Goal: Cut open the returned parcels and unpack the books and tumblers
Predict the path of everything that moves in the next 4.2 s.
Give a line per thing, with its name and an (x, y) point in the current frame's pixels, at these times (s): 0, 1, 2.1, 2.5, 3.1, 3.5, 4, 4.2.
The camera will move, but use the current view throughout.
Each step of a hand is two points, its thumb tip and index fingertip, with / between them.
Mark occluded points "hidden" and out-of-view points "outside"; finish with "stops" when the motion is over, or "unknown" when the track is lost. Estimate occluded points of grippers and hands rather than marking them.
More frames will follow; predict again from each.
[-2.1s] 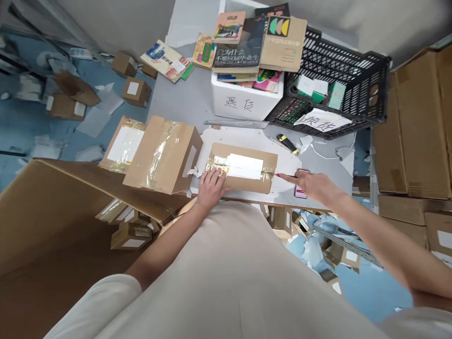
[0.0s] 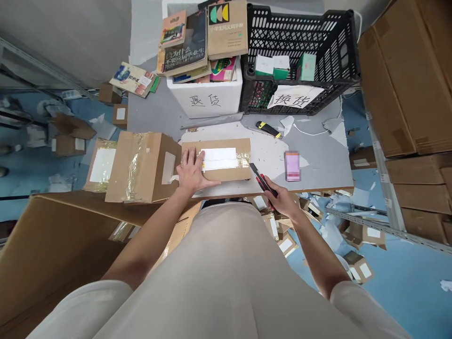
long brown cardboard box: (216, 161) (216, 161) (216, 161) (214, 159) (220, 157) (221, 156) (224, 156) (228, 161)
red and black utility knife: (263, 182) (262, 181) (257, 176) (265, 182) (250, 149) (255, 188) (261, 184) (271, 163)
left hand: (219, 184)/(203, 153) (216, 185)/(202, 153) (215, 182)/(202, 151) (212, 176)/(197, 148) (197, 179)/(195, 179) (201, 146)/(199, 140) (196, 133)/(197, 132) (193, 166)/(189, 166)
right hand: (263, 196)/(261, 181) (260, 184)/(265, 170) (254, 186)/(258, 169) (260, 188)/(268, 176) (247, 150)/(250, 150) (255, 186)/(254, 187) (262, 183)/(259, 182) (269, 164)/(269, 163)

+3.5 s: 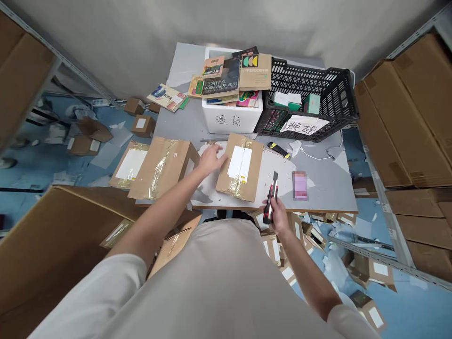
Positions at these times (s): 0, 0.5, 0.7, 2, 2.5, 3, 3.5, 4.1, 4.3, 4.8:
red and black utility knife: (270, 199) (276, 196) (285, 177) (285, 183) (278, 185) (275, 196) (287, 195) (279, 187) (278, 189) (286, 190)
left hand: (225, 156)/(223, 151) (222, 145)/(221, 144) (215, 173)/(210, 173) (240, 193)/(228, 162) (239, 192)/(228, 163) (238, 192)/(229, 163) (239, 193)/(229, 163) (239, 193)/(229, 163) (238, 191)/(228, 163) (228, 193)/(211, 164)
right hand: (272, 196)/(269, 198) (278, 195)/(274, 194) (285, 178)/(283, 177) (282, 186)/(279, 172) (281, 193)/(279, 177) (280, 207)/(278, 190) (289, 202)/(286, 185) (280, 194)/(280, 179) (279, 199)/(277, 183) (284, 193)/(288, 186)

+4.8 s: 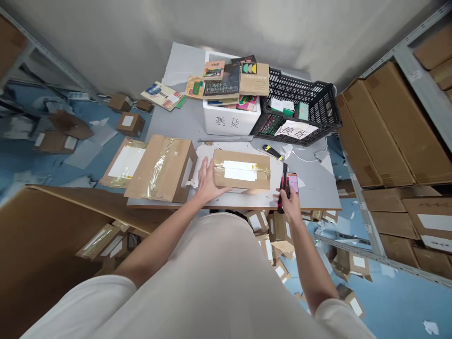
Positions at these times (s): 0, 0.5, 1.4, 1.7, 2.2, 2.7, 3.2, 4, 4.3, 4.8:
long brown cardboard box: (242, 170) (237, 176) (238, 170) (240, 166) (241, 160) stops
red and black utility knife: (283, 187) (273, 175) (269, 189) (272, 163) (241, 156) (238, 156) (243, 154) (278, 162) (293, 170) (279, 175)
left hand: (230, 191)/(213, 162) (211, 174)/(212, 171) (215, 188)/(212, 184) (224, 176)/(213, 167) (235, 178)/(231, 165) (235, 177)/(230, 164) (235, 177)/(230, 165) (235, 176)/(230, 165) (235, 175)/(230, 164) (240, 180)/(232, 151)
right hand: (282, 190)/(284, 184) (272, 177)/(271, 174) (262, 190)/(266, 189) (267, 170)/(272, 172) (249, 162)/(235, 156) (244, 161)/(231, 157) (250, 159)/(235, 155) (277, 165)/(263, 163) (303, 177)/(286, 168) (280, 178)/(279, 169)

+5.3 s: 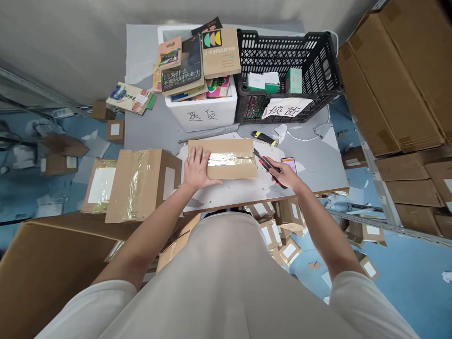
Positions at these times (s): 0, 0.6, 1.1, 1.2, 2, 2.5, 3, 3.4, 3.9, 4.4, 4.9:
long brown cardboard box: (222, 159) (224, 161) (226, 165) (226, 165) (227, 168) (219, 164) (222, 161) (223, 163) (221, 163) (220, 167) (220, 167)
red and black utility knife: (270, 169) (276, 178) (277, 190) (277, 190) (266, 182) (245, 155) (257, 197) (262, 174) (267, 161) (272, 170) (271, 163)
left hand: (223, 181)/(209, 151) (224, 182)/(211, 151) (223, 184)/(212, 153) (223, 185)/(213, 154) (193, 157)/(193, 149) (209, 197)/(202, 197) (202, 147)/(195, 135) (194, 157)/(190, 156) (209, 182)/(198, 159) (223, 189)/(202, 160) (223, 189)/(202, 159)
right hand: (270, 171)/(267, 159) (271, 178)/(265, 166) (273, 191)/(269, 176) (274, 194)/(269, 179) (265, 185)/(267, 179) (245, 157)/(244, 150) (254, 195)/(253, 188) (258, 173)/(259, 167) (262, 162)/(262, 152) (267, 171)/(262, 157) (272, 168)/(261, 157)

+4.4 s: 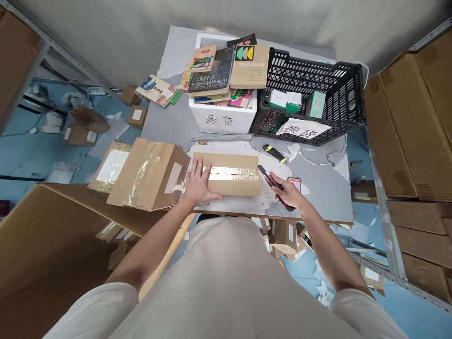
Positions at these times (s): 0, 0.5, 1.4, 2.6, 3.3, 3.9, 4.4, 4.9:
red and black utility knife: (276, 188) (276, 180) (278, 221) (239, 229) stops
left hand: (224, 197)/(210, 163) (223, 196)/(210, 163) (224, 194)/(210, 163) (204, 196)/(209, 188) (204, 198)/(208, 186) (194, 183)/(206, 148) (217, 178)/(206, 148) (185, 180)/(200, 154)
right hand: (271, 188)/(269, 173) (276, 187)/(268, 173) (275, 210)/(272, 193) (243, 173)/(246, 166) (258, 151)/(261, 145) (247, 205)/(244, 200) (237, 200)/(241, 193) (252, 198)/(253, 185)

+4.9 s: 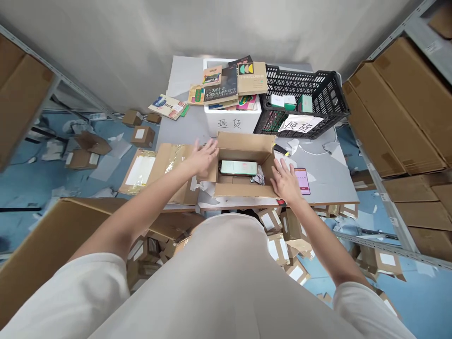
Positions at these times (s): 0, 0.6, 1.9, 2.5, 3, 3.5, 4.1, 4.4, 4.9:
long brown cardboard box: (244, 167) (243, 170) (245, 169) (245, 141) stops
green and white tumbler box: (239, 169) (239, 169) (238, 168) (281, 182) (248, 182) (245, 187) (247, 190) stops
left hand: (209, 173)/(221, 149) (222, 187)/(225, 150) (224, 189)/(224, 153) (229, 152)/(225, 130) (243, 204)/(238, 174) (245, 202)/(242, 178) (243, 204)/(243, 181) stops
right hand: (272, 179)/(269, 169) (267, 172)/(269, 162) (236, 174)/(239, 164) (293, 196)/(302, 177) (250, 194)/(250, 183) (248, 198)/(247, 186) (250, 199)/(251, 187) (250, 199)/(253, 185) (250, 202)/(253, 196)

